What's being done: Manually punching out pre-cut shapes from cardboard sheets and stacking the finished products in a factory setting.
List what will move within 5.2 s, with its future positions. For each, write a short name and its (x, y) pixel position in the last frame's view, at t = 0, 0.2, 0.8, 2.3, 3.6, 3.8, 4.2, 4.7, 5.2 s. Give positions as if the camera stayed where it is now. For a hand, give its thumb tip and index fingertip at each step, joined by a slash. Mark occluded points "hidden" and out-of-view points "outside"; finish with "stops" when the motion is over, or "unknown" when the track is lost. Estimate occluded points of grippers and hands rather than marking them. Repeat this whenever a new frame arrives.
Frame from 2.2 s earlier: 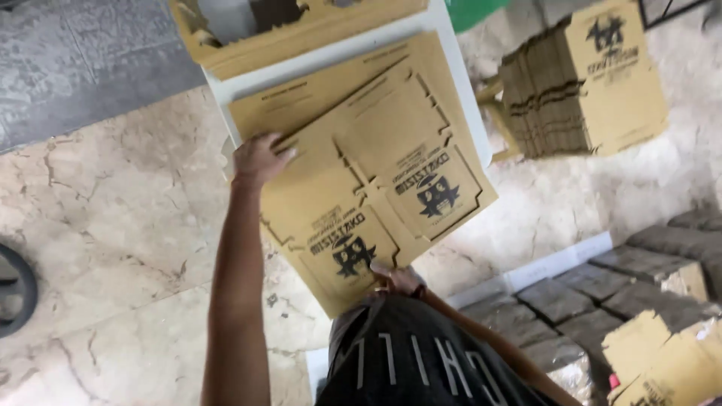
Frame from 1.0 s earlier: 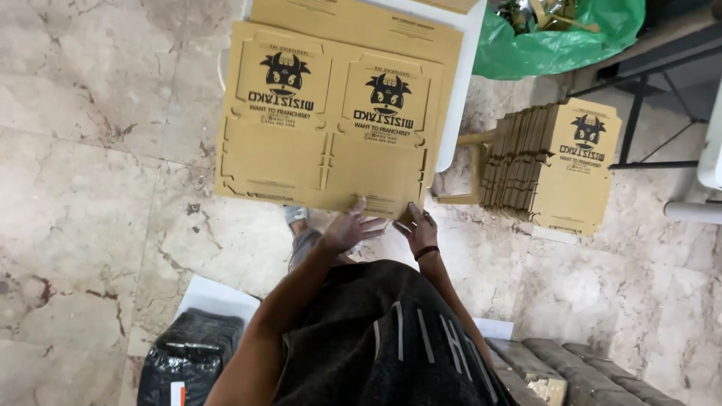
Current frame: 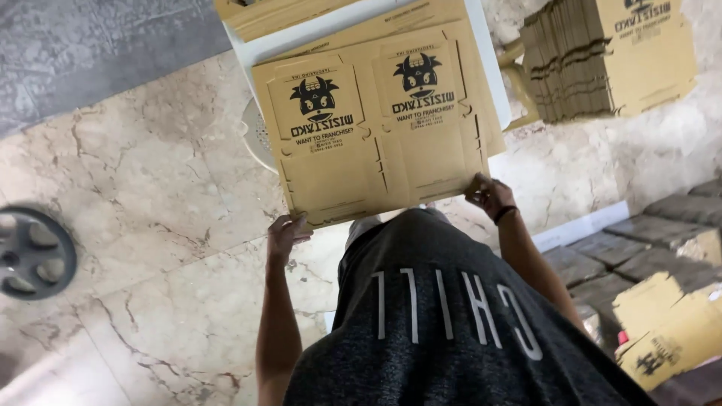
die-cut cardboard sheet frame: (372, 126) (373, 127) (369, 121) (384, 114) (394, 113) (390, 119) (373, 126) (380, 121) (383, 120)
left hand: (304, 214)/(300, 212) (305, 216)/(302, 216) (402, 171)/(385, 140) (460, 150)/(461, 108) (470, 159)/(469, 111) (432, 154)/(460, 156) (421, 168)/(456, 169) (421, 165)/(459, 166) (413, 171)/(451, 157)
right hand: (477, 170)/(480, 175) (478, 175)/(482, 170) (482, 169)/(484, 165) (489, 166)/(489, 168) (520, 138)/(492, 168) (463, 174)/(445, 191) (433, 180)/(425, 195) (428, 186)/(420, 195) (410, 187)/(409, 203)

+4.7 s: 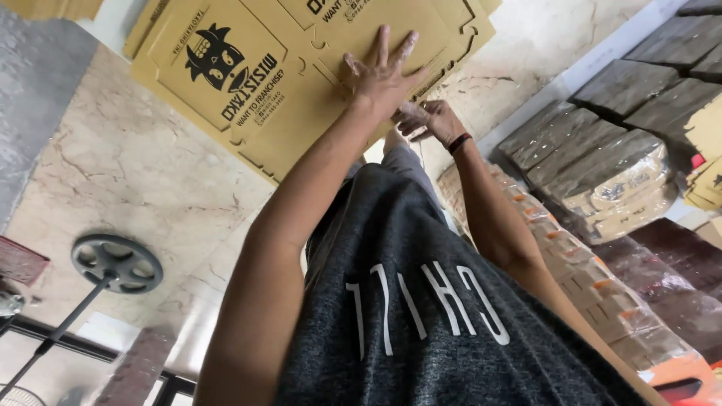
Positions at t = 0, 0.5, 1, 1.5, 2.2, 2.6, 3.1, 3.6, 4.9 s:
die-cut cardboard sheet frame: (307, 54) (308, 51) (311, 50) (311, 52) (308, 30) (308, 19) (299, 14) (290, 24) (318, 30)
left hand: (380, 92)/(431, 69) (375, 102)/(418, 59) (377, 91)/(419, 54) (366, 80)/(419, 53) (433, 5)/outside outside (381, 17)/(393, 28) (388, 20)/(393, 41) outside
right hand: (400, 113)/(398, 123) (381, 119)/(387, 139) (386, 110)/(391, 137) (385, 117)/(384, 128) (474, 15)/(471, 12) (502, 31)/(494, 22) (439, 32)/(437, 53) (463, 20)/(461, 37) outside

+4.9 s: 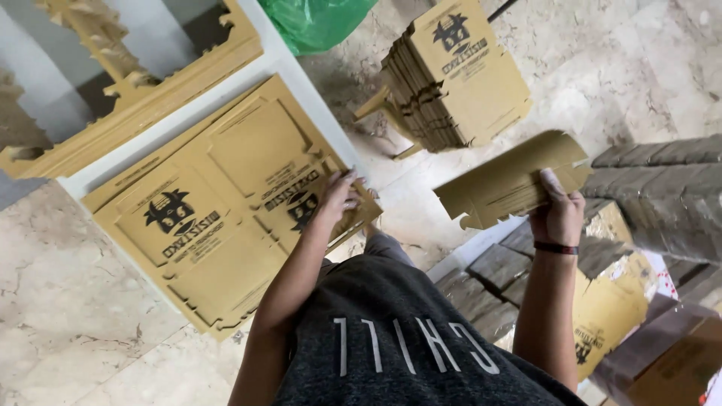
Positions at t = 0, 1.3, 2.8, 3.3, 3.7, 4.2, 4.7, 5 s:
die-cut cardboard sheet frame: (243, 209) (224, 206) (229, 204) (229, 209) (229, 209) (229, 209) (240, 215) (232, 213)
bunch of printed cardboard box blanks: (513, 180) (458, 48) (456, 69) (466, 61) (458, 70) (457, 84) stops
left hand: (356, 168)/(352, 172) (240, 303)/(237, 305) (210, 326)/(203, 335) unknown
right hand: (546, 171)/(548, 174) (463, 128)/(478, 115) (402, 205)/(421, 191) (470, 16)/(494, 7) (456, 23)/(466, 17) (413, 140)/(419, 135) (280, 266)/(281, 267) (276, 264)/(279, 265)

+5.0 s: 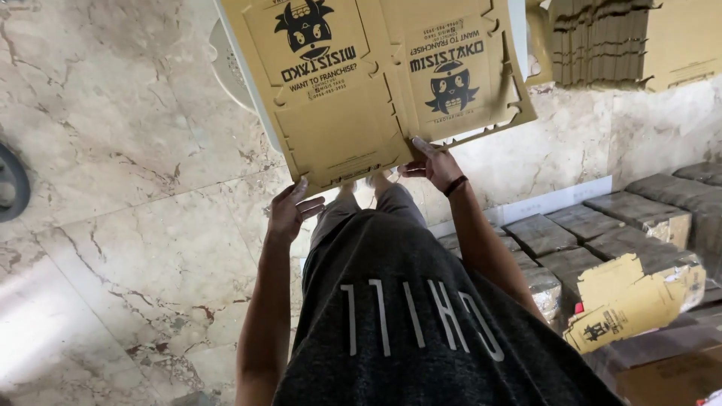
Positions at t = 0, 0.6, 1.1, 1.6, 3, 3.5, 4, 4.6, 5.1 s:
die-cut cardboard sheet frame: (378, 65) (380, 83) (383, 80) (372, 80) (384, 89) (384, 78) (384, 65) (388, 57) (387, 46)
left hand: (305, 180)/(308, 182) (396, 140)/(354, 89) (377, 134)/(366, 81) (394, 133)/(401, 142) (384, 158)/(379, 98) (378, 153)/(383, 98) (341, 161)/(325, 137) (281, 116)/(280, 73) (286, 113)/(287, 88)
right hand: (413, 140)/(406, 144) (400, 153)/(398, 157) (401, 150)/(397, 152) (398, 153)/(404, 154) (397, 148)/(391, 165) (397, 151)/(388, 169) (456, 159)/(451, 164) (496, 106)/(522, 81) (503, 66)/(513, 28)

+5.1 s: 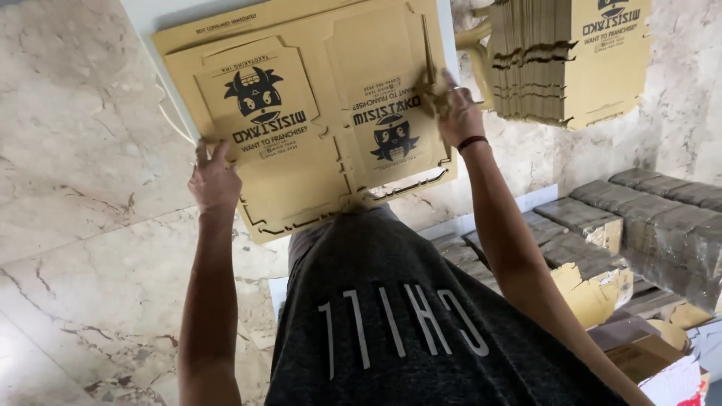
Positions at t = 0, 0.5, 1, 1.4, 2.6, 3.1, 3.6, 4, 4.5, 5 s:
die-cut cardboard sheet frame: (322, 113) (324, 121) (333, 125) (330, 128) (328, 123) (328, 115) (322, 125) (327, 126) (333, 116) (333, 122)
left hand: (231, 167)/(230, 144) (223, 185)/(221, 142) (253, 211)/(205, 195) (264, 228)/(244, 223) (257, 225)/(254, 225) (228, 180)/(206, 135) (222, 178)/(229, 147) (198, 172)/(212, 142) (155, 163)/(184, 130) (212, 155)/(223, 134)
right hand: (435, 117)/(440, 84) (440, 105)/(426, 81) (444, 107)/(429, 84) (440, 99)/(425, 79) (445, 108)/(430, 84) (441, 97)/(426, 78) (448, 108)/(431, 93) (454, 98)/(442, 80) (508, 75)/(486, 59) (448, 96)/(436, 82)

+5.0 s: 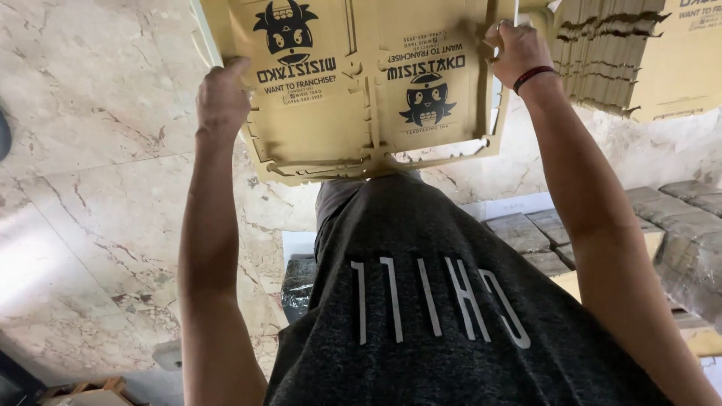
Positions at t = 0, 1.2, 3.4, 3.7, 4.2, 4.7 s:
die-cut cardboard sheet frame: (367, 68) (442, 39) (383, 46) (390, 58) stops
left hand: (237, 89)/(251, 67) (185, 59)/(205, 0) unknown
right hand: (501, 57)/(491, 38) (701, 23)/outside (524, 61)/(503, 39) (522, 57)/(505, 38) (531, 58)/(509, 36) (531, 60)/(510, 35)

